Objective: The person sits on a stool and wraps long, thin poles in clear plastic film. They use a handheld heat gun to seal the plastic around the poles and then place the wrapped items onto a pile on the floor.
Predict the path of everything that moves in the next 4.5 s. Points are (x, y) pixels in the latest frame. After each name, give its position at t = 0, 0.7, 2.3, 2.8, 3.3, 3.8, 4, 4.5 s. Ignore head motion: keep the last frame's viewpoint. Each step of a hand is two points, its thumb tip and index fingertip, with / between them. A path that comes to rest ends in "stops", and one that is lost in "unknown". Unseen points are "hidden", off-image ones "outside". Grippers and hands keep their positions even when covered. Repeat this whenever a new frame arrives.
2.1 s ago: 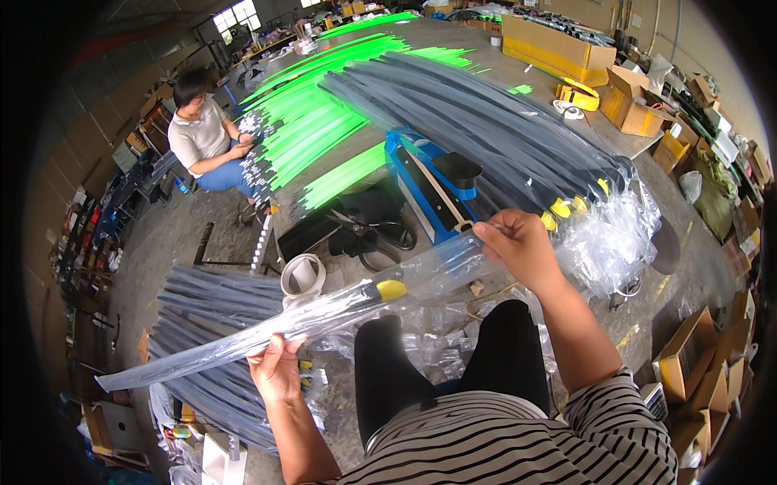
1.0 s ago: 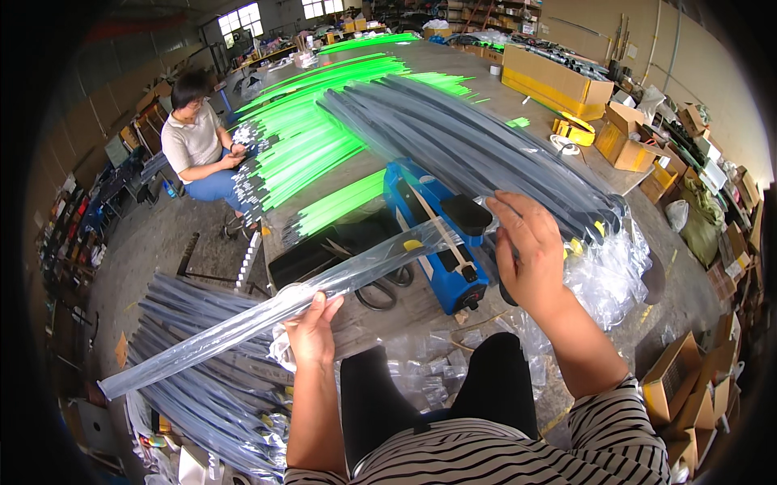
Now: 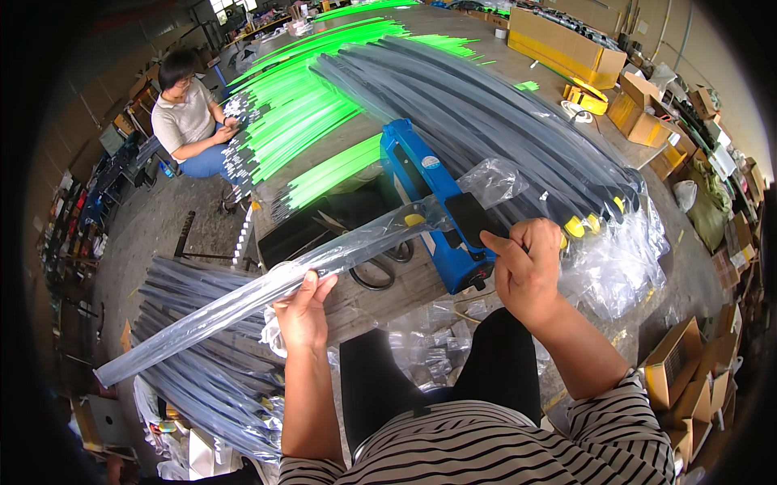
dark pole in clear plastic sleeve: hidden hidden (221, 341) (226, 338) (204, 361) (157, 298) (159, 326) (183, 364)
blue heat sealer arm with black handle: (446, 189) (447, 187) (446, 157) stops
left hand: (312, 274)/(300, 265) (311, 272)/(300, 264) (294, 350)/(297, 352) (296, 338)/(298, 341) (290, 366)/(282, 361) (411, 417)/(361, 373) (268, 403)/(271, 367) (220, 370)/(229, 362)
right hand: (500, 244)/(494, 239) (510, 247)/(497, 227) (611, 266)/(601, 245) (530, 318)/(516, 319) (416, 396)/(399, 395) (385, 387)/(384, 376) (429, 384)/(438, 384) (455, 389)/(468, 395)

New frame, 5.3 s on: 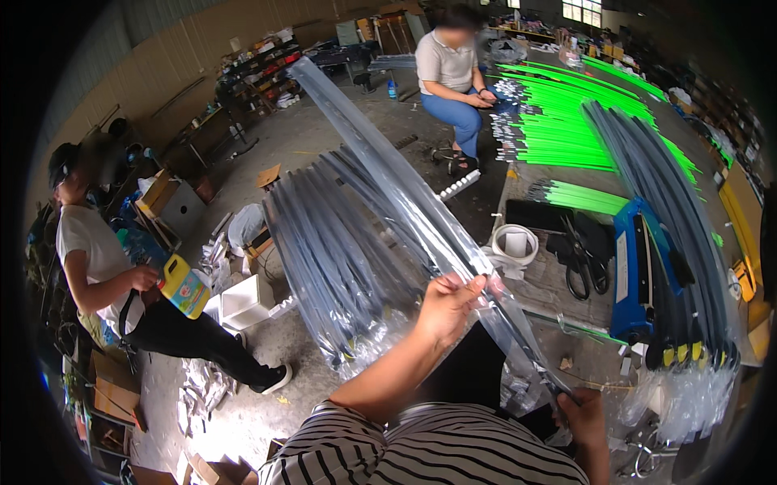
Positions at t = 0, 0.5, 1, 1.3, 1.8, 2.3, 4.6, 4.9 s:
dark pole in clear plastic sleeve: (431, 230) (474, 280) (488, 264) (505, 240) (518, 231) (490, 232) (727, 201) (683, 209)
left hand: (480, 277)/(472, 287) (403, 227)/(412, 221) (420, 229)/(429, 221) (460, 218)/(464, 220) (483, 215)/(484, 220) (481, 214)/(485, 217) (456, 255)/(458, 251) (395, 263)/(397, 264)
right hand: (559, 397)/(557, 408) (657, 378)/(651, 379) (668, 331)/(664, 342) (679, 283)/(681, 291) (685, 270)/(692, 271) (681, 307)/(684, 287) (730, 357)/(737, 331) (727, 327)/(737, 306)

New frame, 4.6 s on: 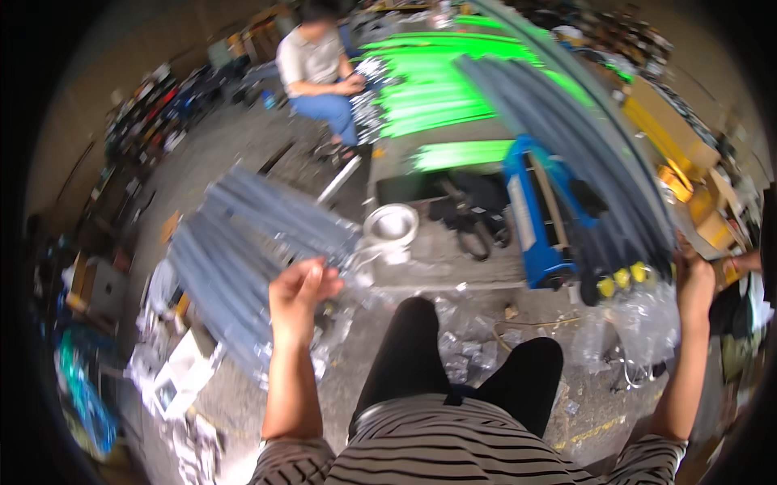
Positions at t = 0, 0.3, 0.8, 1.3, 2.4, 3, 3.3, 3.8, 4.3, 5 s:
dark pole in clear plastic sleeve: (613, 103) (576, 128) hidden hidden hidden hidden hidden hidden hidden hidden
dark pole in clear plastic sleeve: hidden hidden (269, 255) (257, 269) (285, 306) (331, 326) (339, 319) (326, 299) (280, 317) (309, 313)
left hand: (315, 274)/(320, 267) (283, 294)/(286, 294) (351, 284)/(354, 295) (339, 313)/(343, 317) (260, 283)/(268, 286) (224, 298)/(228, 289) (214, 294)/(223, 285) (220, 299)/(225, 288) (205, 310)/(214, 287) (275, 294)/(290, 285)
right hand: (677, 257)/(676, 230) (662, 226)/(666, 203) (574, 312)/(574, 309) (414, 362)/(406, 343) (484, 382)/(479, 368) (514, 366)/(516, 330) (558, 334)/(562, 333) (509, 352)/(505, 352) (516, 311)/(499, 303) (514, 381)/(534, 355)

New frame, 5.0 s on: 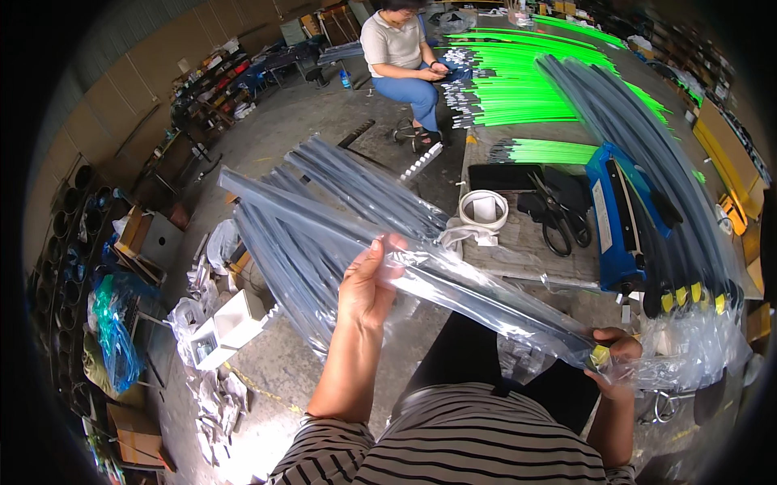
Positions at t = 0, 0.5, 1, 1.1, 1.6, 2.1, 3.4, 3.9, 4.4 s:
dark pole in clear plastic sleeve: (410, 267) (438, 268) (428, 265) (429, 261) (430, 252) (441, 227) (494, 193) (495, 190) (503, 190)
blue heat sealer arm with black handle: (652, 195) (652, 195) (652, 195) (652, 195) (652, 195) (652, 195) (651, 190) (648, 196) (638, 204)
left hand: (374, 243)/(389, 238) (454, 273)/(452, 274) (391, 250)/(395, 235) (386, 250)/(391, 234) (375, 241)/(380, 236) (430, 222)/(426, 201) (509, 194)/(506, 177) stops
right hand: (582, 376)/(607, 353) (570, 360)/(578, 326) (640, 313)/(645, 308) (650, 308)/(657, 299) (659, 292)/(667, 276) (645, 278)/(650, 259) (673, 254)/(675, 223) (667, 267)/(668, 240) (652, 270)/(653, 257)

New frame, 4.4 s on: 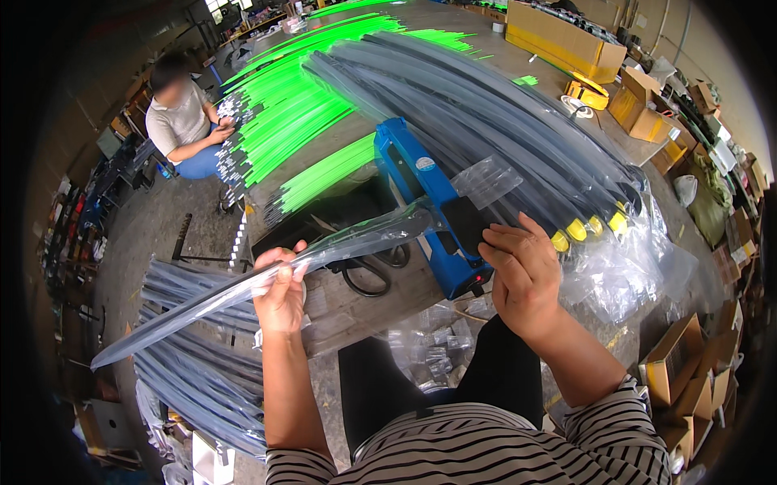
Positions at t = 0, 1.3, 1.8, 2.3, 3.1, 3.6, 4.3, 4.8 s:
dark pole in clear plastic sleeve: (277, 274) (246, 399) (506, 58) hidden hidden hidden hidden hidden
dark pole in clear plastic sleeve: hidden hidden hidden hidden (188, 343) (168, 365) (184, 378) (232, 377)
blue heat sealer arm with black handle: (439, 190) (441, 164) stops
left hand: (287, 270)/(277, 251) (291, 393)/(280, 353) (301, 390)/(300, 370) (259, 356)/(264, 359) (253, 339)/(254, 339) (370, 400)/(336, 383) (155, 384)/(170, 365) (299, 397)/(297, 382)
right hand: (498, 260)/(490, 248) (447, 393)/(413, 369) (648, 171)/(632, 137) (624, 287)/(621, 262) (469, 378)/(459, 375) (341, 429)/(324, 391) (468, 400)/(474, 385) (438, 408)/(437, 392)

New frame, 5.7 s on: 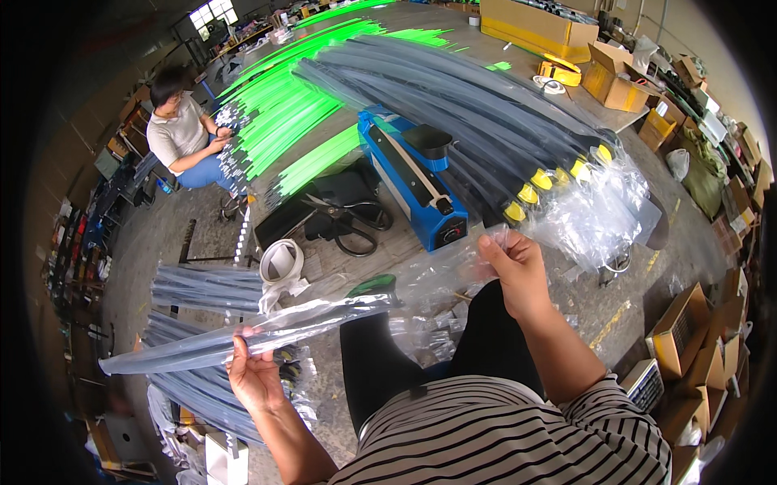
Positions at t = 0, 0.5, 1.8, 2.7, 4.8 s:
dark pole in clear plastic sleeve: (267, 335) (276, 276) (281, 245) (280, 249) hidden
blue heat sealer arm with black handle: (410, 133) (410, 133) (416, 148) (414, 163) (471, 113)
left hand: (231, 342)/(237, 330) (254, 279)/(256, 272) (274, 240)/(276, 240) (274, 243)/(277, 241) (304, 308)/(306, 310)
right hand: (497, 233)/(484, 238) (485, 152)/(494, 165) (476, 181)/(457, 163) (468, 198)/(459, 192) unknown

